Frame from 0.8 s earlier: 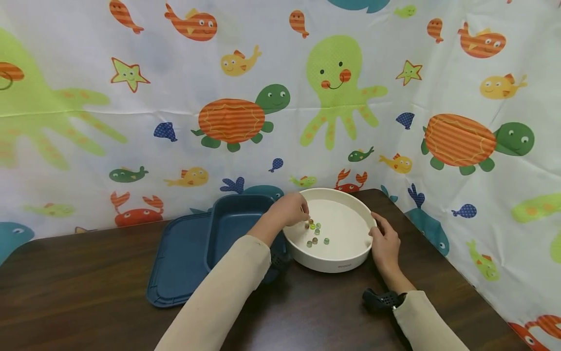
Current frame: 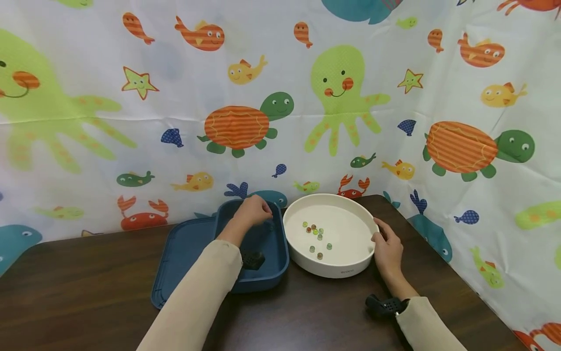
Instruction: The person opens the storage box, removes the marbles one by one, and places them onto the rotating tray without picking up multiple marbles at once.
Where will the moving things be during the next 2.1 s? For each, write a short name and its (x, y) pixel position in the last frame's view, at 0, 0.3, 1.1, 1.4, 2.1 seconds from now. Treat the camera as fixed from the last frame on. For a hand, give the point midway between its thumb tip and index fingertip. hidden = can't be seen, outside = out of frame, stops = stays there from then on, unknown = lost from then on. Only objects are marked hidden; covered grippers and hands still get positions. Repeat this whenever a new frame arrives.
small glass marble: hidden hidden hidden (288, 211) (314, 232)
left hand: (255, 215) (256, 225) (261, 212) (273, 215) (295, 232)

